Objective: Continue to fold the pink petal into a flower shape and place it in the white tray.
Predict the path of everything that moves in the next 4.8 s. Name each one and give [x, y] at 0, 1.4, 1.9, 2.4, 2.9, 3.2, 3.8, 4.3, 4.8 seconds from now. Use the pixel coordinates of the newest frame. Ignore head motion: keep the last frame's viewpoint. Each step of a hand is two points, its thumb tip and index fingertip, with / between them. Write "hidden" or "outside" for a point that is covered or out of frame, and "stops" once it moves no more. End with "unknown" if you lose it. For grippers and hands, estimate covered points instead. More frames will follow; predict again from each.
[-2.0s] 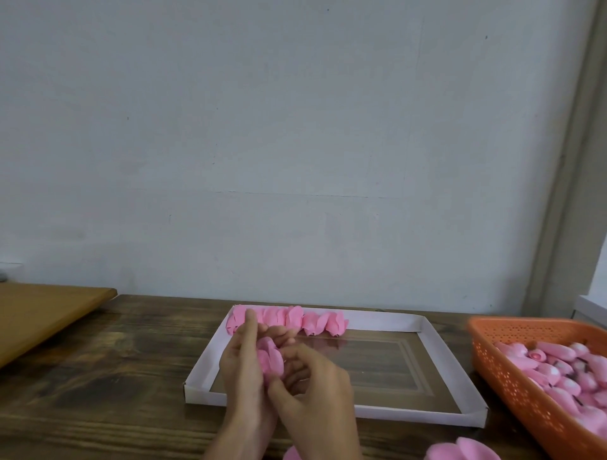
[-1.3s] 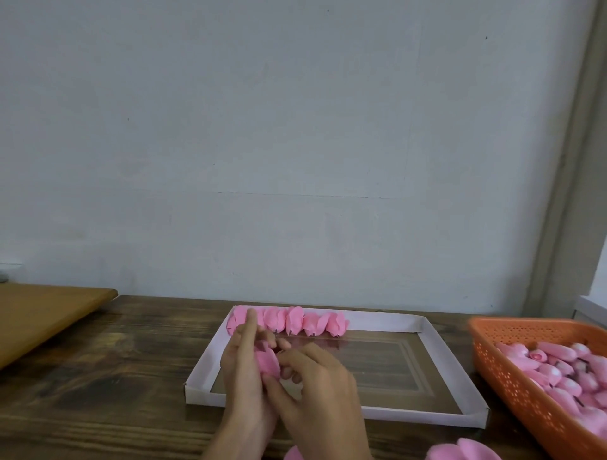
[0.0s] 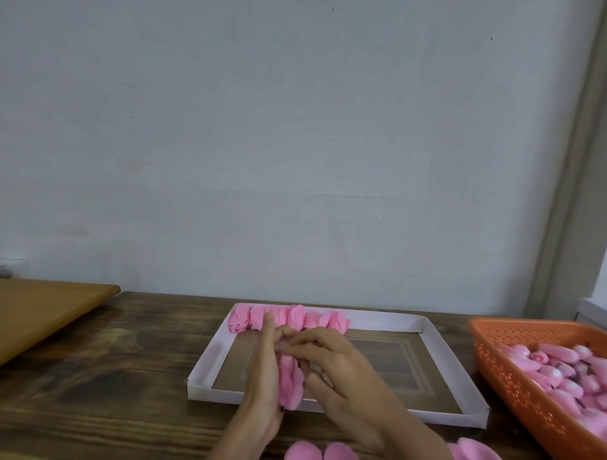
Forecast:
pink foam rose bud: [290, 381] [298, 381] [314, 378] [305, 363] [290, 356] [289, 354] [275, 346] [277, 350] [282, 356]
left hand: [273, 312]/[305, 339] [275, 317]/[312, 327] [333, 389]/[336, 362] [326, 388]/[313, 366] [325, 350]/[311, 374] [327, 344]/[311, 373] [319, 338]/[311, 349] [301, 324]/[314, 325] [296, 321]/[309, 342]
right hand: [308, 372]/[274, 346] [292, 396]/[290, 365] [312, 390]/[315, 363] [300, 378]/[308, 357] [293, 358]/[294, 349] [291, 360]/[292, 351] [297, 352]/[303, 324] [280, 374]/[284, 355] [281, 371]/[282, 361]

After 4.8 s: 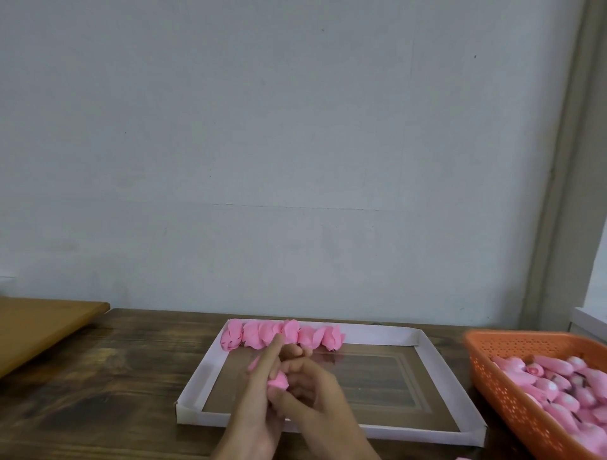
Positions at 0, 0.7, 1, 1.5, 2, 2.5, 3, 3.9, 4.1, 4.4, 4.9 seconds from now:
pink five-lobed petal sheet: outside outside outside outside outside outside outside outside outside [304, 447] outside
left hand: [288, 339]/[302, 361] [293, 346]/[303, 371] [292, 344]/[301, 370] [295, 346]/[304, 367] [296, 344]/[290, 374] [296, 342]/[294, 375] [283, 335]/[278, 373] [280, 338]/[271, 373] [272, 334]/[273, 358] [276, 336]/[288, 360] [272, 336]/[277, 359]
right hand: [274, 391]/[274, 381] [273, 390]/[278, 374] [284, 384]/[276, 383] [274, 389]/[272, 371] [272, 391]/[271, 365] [273, 381]/[274, 367] [283, 407]/[310, 419] [308, 428]/[302, 432] [306, 407]/[306, 402] [300, 398]/[301, 388] outside/[318, 456]

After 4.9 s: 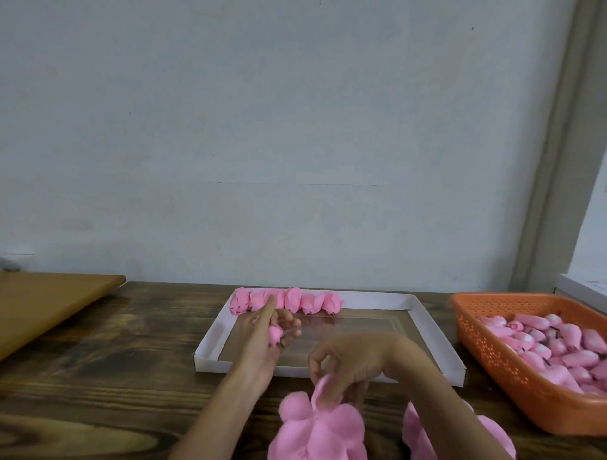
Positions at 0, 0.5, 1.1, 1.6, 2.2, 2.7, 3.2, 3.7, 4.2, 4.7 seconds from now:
pink five-lobed petal sheet: [325, 420] [327, 416] [327, 394] [304, 326] [297, 333] [309, 336] [295, 338] [291, 338] [294, 339] [298, 336]
left hand: [276, 297]/[281, 316] [280, 297]/[282, 322] [282, 296]/[281, 322] [279, 297]/[294, 320] [278, 299]/[291, 313] [263, 291]/[284, 299] [271, 288]/[291, 296] [270, 287]/[291, 296] [279, 292]/[297, 300] [288, 297]/[304, 300]
right hand: [319, 404]/[317, 388] [337, 401]/[322, 392] [328, 363]/[329, 363] [306, 312]/[315, 315] [294, 323]/[295, 324] [307, 324]/[308, 324] [298, 334]/[292, 333] [295, 334]/[284, 335] [290, 330]/[285, 338] [297, 317]/[296, 332]

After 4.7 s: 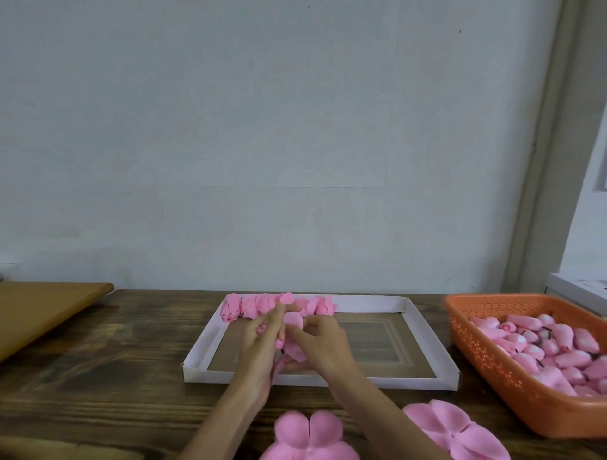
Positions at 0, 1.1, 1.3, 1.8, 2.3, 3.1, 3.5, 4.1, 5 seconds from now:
pink foam rose bud: [268, 333] [269, 329] [271, 328] [269, 332] [288, 312] [286, 312] [279, 315] [282, 316] [290, 310]
pink five-lobed petal sheet: [289, 342] [286, 351] [286, 354] [276, 360] [279, 336] [276, 336] [281, 339] [279, 340] [287, 334]
left hand: [278, 303]/[295, 306] [277, 303]/[292, 308] [280, 304]/[293, 310] [250, 299]/[276, 301] [268, 304]/[279, 305] [273, 306]/[274, 301] [271, 311]/[276, 306] [268, 302]/[278, 298] [273, 305]/[275, 306]
right hand: [289, 324]/[287, 338] [285, 323]/[275, 338] [284, 317]/[281, 344] [269, 327]/[257, 333] [284, 320]/[272, 312] [277, 320]/[280, 311] [280, 323]/[273, 314] [278, 326]/[282, 294] [291, 316]/[291, 308]

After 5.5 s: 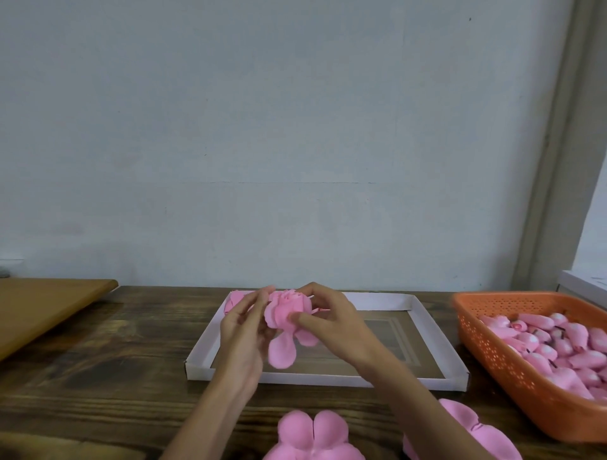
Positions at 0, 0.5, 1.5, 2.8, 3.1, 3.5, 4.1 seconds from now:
pink foam rose bud: [290, 308] [272, 327] [254, 336] [261, 329] [262, 333] [249, 338] [245, 333]
pink five-lobed petal sheet: [286, 334] [278, 352] [269, 357] [268, 335] [267, 338] [270, 351] [254, 342]
left hand: [269, 297]/[278, 295] [242, 294]/[284, 304] [232, 302]/[269, 320] [234, 300]/[277, 317] [244, 301]/[276, 323] [240, 295]/[254, 322] [224, 293]/[251, 311]
right hand: [290, 316]/[291, 307] [275, 338]/[264, 319] [271, 376]/[261, 363] [266, 342]/[266, 326] [264, 340]/[271, 327] [265, 323]/[288, 323] [255, 339]/[267, 337]

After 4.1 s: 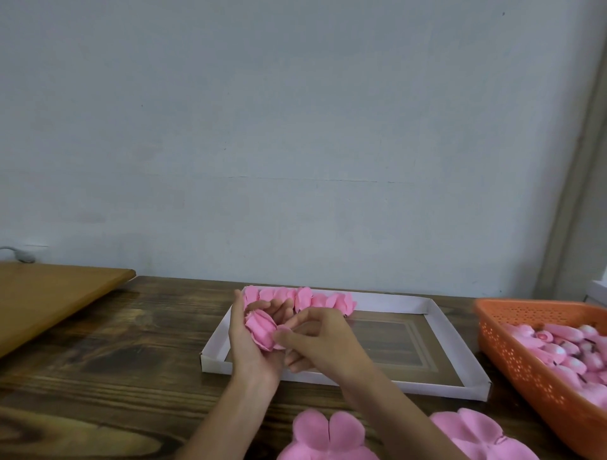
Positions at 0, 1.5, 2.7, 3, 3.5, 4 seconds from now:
left hand: [242, 287]/[268, 306] [243, 287]/[269, 313] [250, 287]/[272, 315] [261, 287]/[281, 312] [236, 296]/[265, 318] [242, 296]/[277, 323]
right hand: [272, 335]/[283, 334] [283, 333]/[283, 334] [281, 334]/[278, 335] [281, 321]/[282, 324] [275, 364]/[268, 333] [275, 343]/[281, 335]

